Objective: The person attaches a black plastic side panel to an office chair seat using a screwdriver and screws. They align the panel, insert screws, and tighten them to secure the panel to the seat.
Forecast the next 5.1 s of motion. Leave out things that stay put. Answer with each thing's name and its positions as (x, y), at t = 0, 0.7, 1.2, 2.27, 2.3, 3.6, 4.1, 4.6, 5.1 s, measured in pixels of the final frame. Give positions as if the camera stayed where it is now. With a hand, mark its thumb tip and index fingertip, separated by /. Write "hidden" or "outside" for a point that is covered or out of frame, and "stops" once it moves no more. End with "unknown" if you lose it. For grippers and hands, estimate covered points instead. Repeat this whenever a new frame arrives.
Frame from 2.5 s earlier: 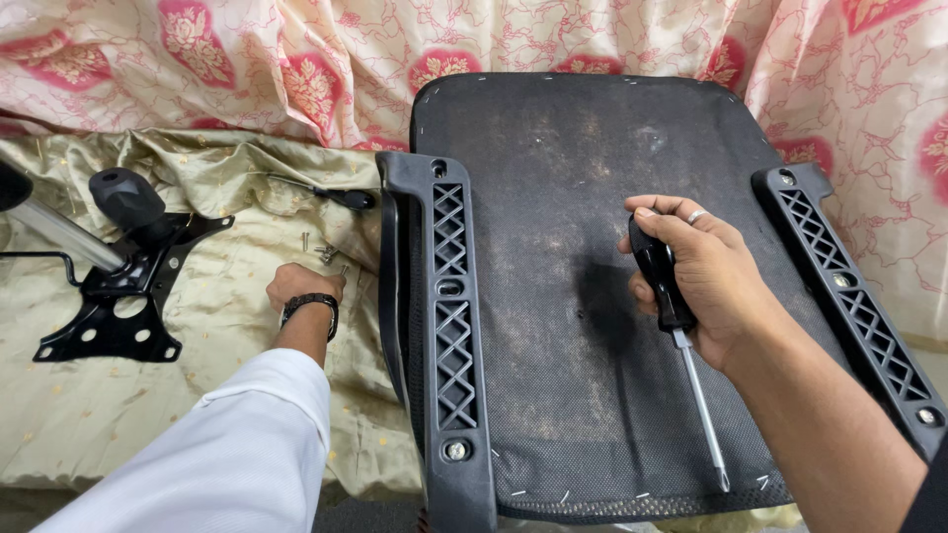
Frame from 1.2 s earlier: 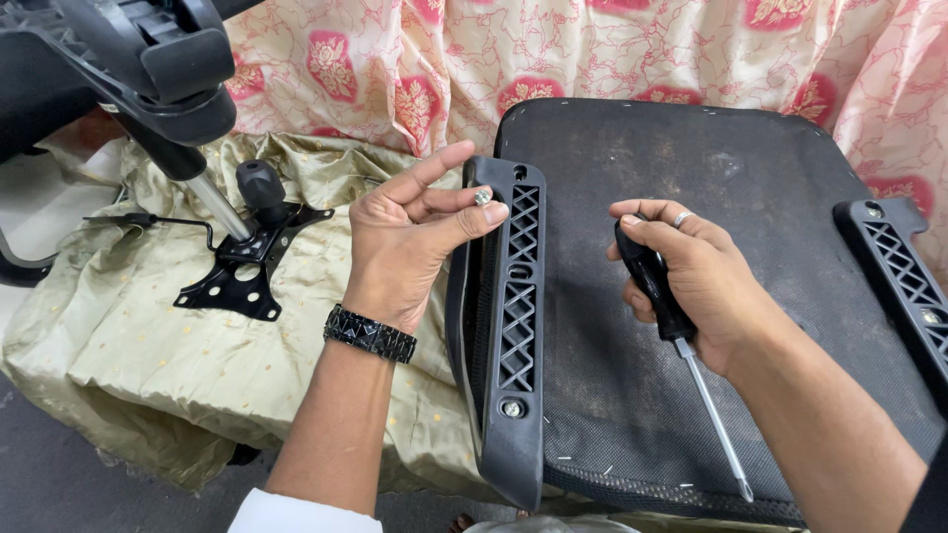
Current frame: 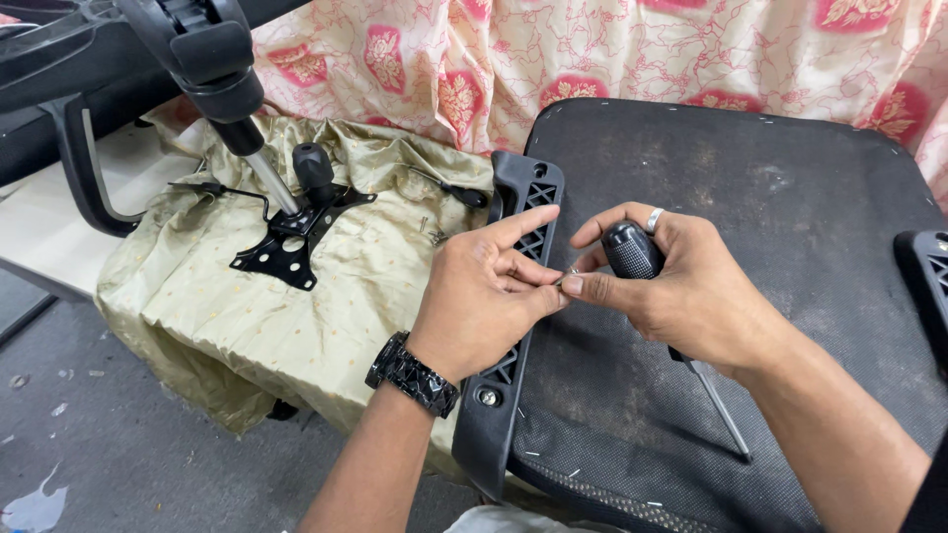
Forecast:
black-handled screwdriver: (674, 343) (662, 336) (677, 304) (706, 301) (706, 300) (620, 265) (552, 252) (554, 251) (559, 243)
silver screw: (566, 277) (570, 263) (579, 256) (603, 254) (604, 254) (534, 269) (522, 272) (526, 272) hidden
black plastic lattice side panel: (511, 318) (511, 318) (515, 302) (515, 300) (515, 300) (519, 310) (519, 315) (522, 306) (524, 304)
left hand: (561, 293)/(554, 208) (559, 282)/(559, 194) (496, 194)/(502, 205) (542, 203)/(547, 220) (541, 203)/(547, 219) (537, 206)/(541, 232) stops
right hand: (565, 283)/(578, 256) (574, 263)/(585, 229) (586, 241)/(597, 216) (616, 235)/(625, 215) (618, 235)/(627, 215) (533, 253)/(533, 223) (516, 269)/(517, 234) (522, 273)/(543, 258) (523, 272)/(532, 257)

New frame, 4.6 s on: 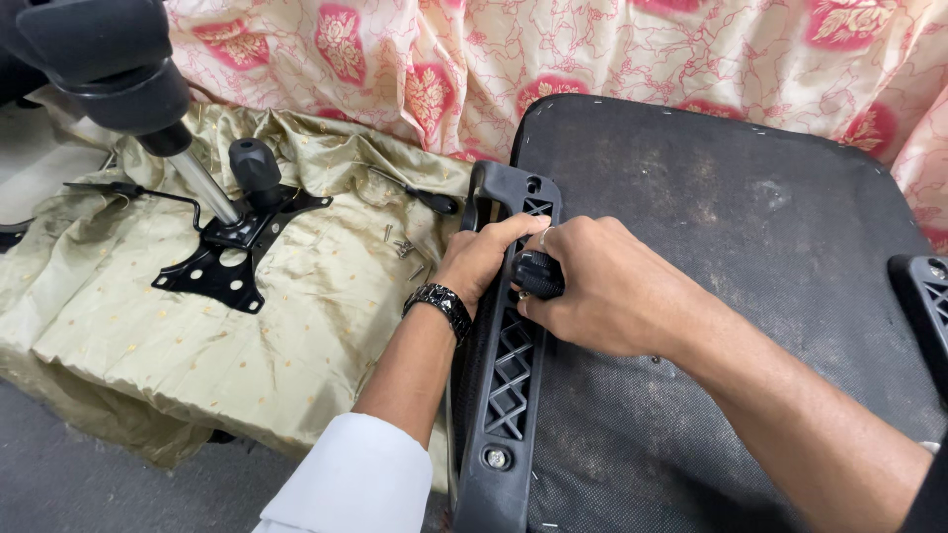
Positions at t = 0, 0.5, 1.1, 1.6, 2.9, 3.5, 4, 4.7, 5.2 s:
black-handled screwdriver: (563, 281) (568, 272) (567, 269) (673, 351) (625, 196) (609, 188) (598, 187) (601, 197) (597, 198)
silver screw: (521, 296) hidden hidden (528, 285) (544, 299) (533, 301) stops
left hand: (538, 220)/(532, 248) (537, 219)/(534, 247) (539, 222)/(534, 245) (545, 219)/(544, 238) (548, 219)/(520, 240) (532, 226)/(516, 257) (530, 325)/(534, 331) stops
right hand: (527, 307)/(549, 289) (529, 306)/(537, 287) (516, 289)/(570, 282) (628, 300)/(630, 227) (620, 174)/(775, 14) (622, 136)/(723, 10) (603, 138)/(706, 17) (588, 141)/(695, 5) (620, 119)/(682, 17)

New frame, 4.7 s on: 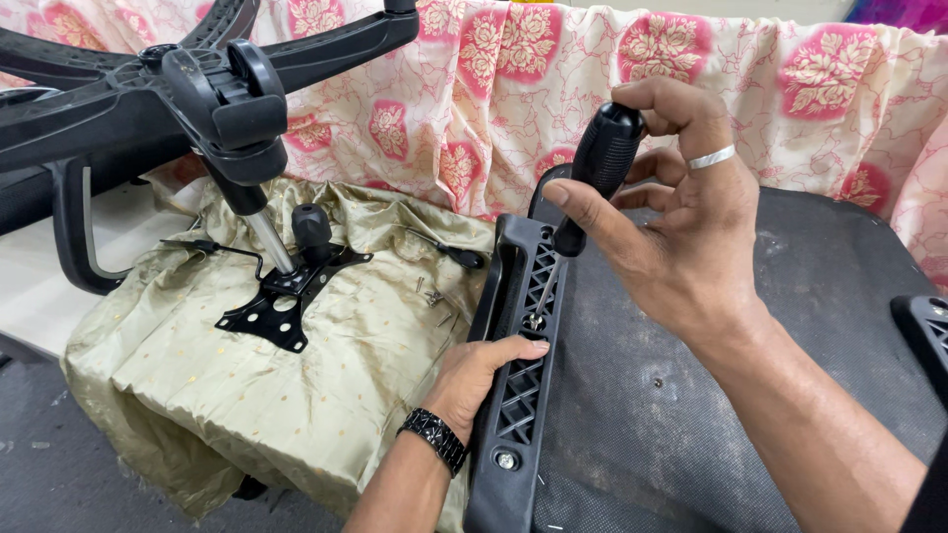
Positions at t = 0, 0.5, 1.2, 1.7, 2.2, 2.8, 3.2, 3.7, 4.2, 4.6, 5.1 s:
right hand: (561, 186)/(625, 94) (584, 170)/(620, 101) (566, 165)/(611, 91) (568, 172)/(601, 96) (541, 174)/(594, 92) (575, 172)/(603, 100) (581, 170)/(606, 93) (543, 182)/(585, 91) (574, 186)/(596, 102) (575, 178)/(611, 102) (565, 171)/(599, 100)

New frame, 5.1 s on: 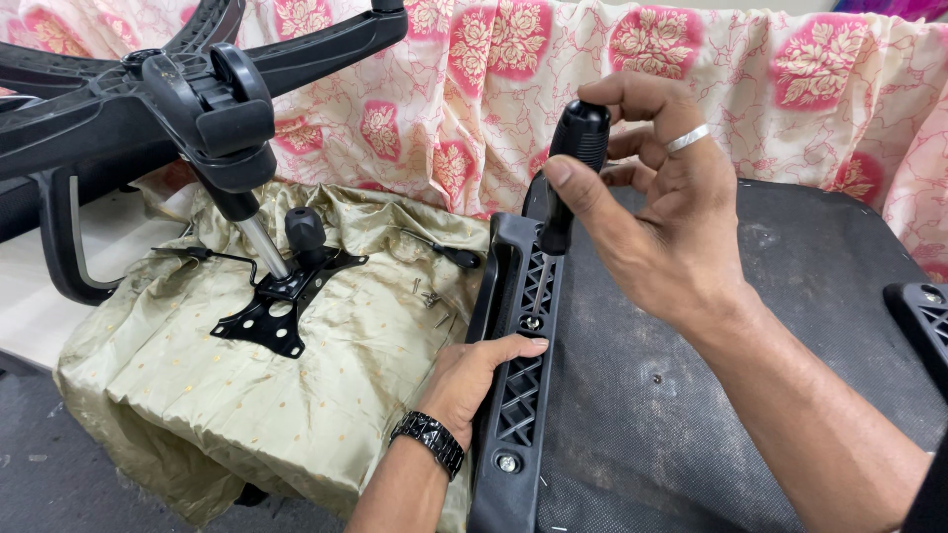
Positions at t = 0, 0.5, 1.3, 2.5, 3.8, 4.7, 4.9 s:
black-handled screwdriver: (558, 224) (564, 226) (560, 225) (558, 226) (573, 229) stops
right hand: (558, 167)/(591, 93) (555, 179)/(603, 95) (563, 181)/(608, 106) (587, 167)/(597, 108) (563, 172)/(622, 115) (565, 179)/(623, 100) (595, 186)/(626, 109)

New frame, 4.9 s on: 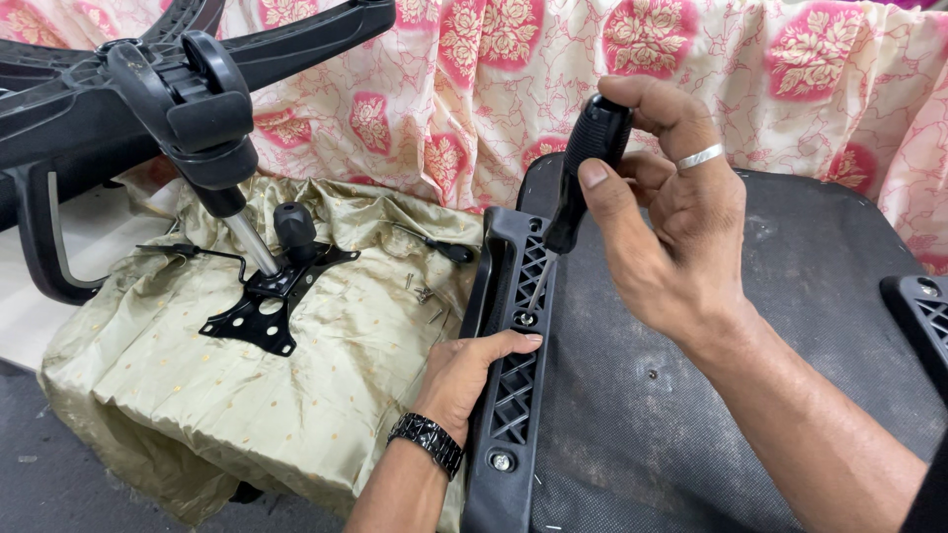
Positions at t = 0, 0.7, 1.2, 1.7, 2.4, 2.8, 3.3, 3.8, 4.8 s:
black-handled screwdriver: (566, 222) (567, 222) (614, 215) (644, 266) (641, 307) (637, 256) (607, 238) (582, 240) (570, 241)
black plastic lattice side panel: (517, 348) (517, 351) (518, 351) (515, 352) (518, 355) (518, 356) (521, 353) (523, 354) (528, 363)
left hand: (527, 342)/(529, 354) (529, 345)/(528, 360) (526, 342)/(530, 367) (494, 313)/(515, 341) (543, 259)/(540, 276) (543, 261)/(541, 279) (547, 258)/(518, 284) (545, 260)/(495, 282) (569, 415)/(525, 367)
right hand: (589, 182)/(619, 104) (568, 181)/(620, 100) (654, 160)/(714, 110) (664, 197)/(693, 165) (650, 234)/(670, 202) (658, 191)/(711, 142) (616, 196)/(707, 129) (589, 209)/(640, 132) (573, 194)/(604, 108)

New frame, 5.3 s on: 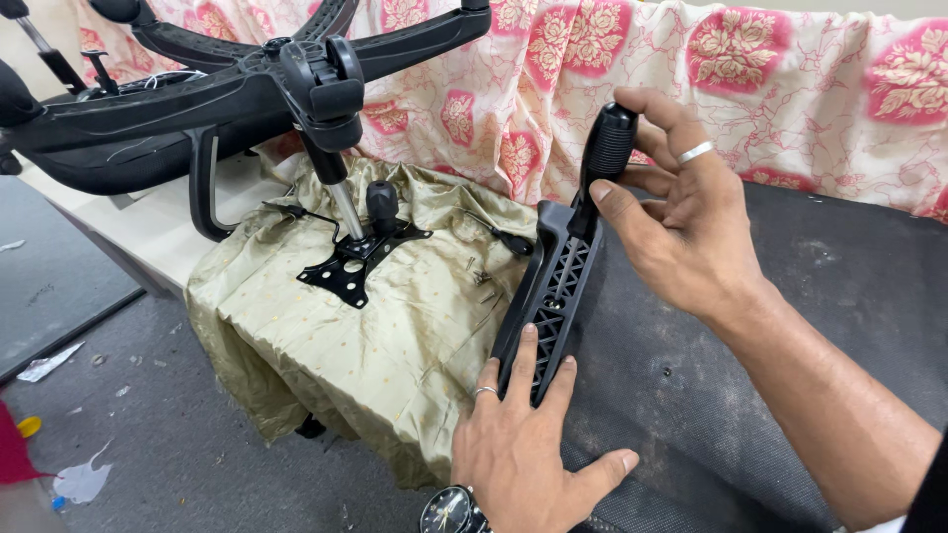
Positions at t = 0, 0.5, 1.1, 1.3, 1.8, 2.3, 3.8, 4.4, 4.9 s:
left hand: (624, 465)/(561, 361) (620, 449)/(571, 350) (615, 436)/(570, 347) (616, 441)/(573, 342) (600, 410)/(569, 314) (565, 380)/(570, 317) (560, 369)/(559, 321) stops
right hand: (600, 193)/(626, 102) (589, 181)/(614, 105) (595, 171)/(627, 109) (587, 177)/(623, 113) (571, 180)/(609, 115) (573, 173)/(609, 115) (559, 184)/(604, 115) (589, 178)/(613, 122) (575, 175)/(611, 123)

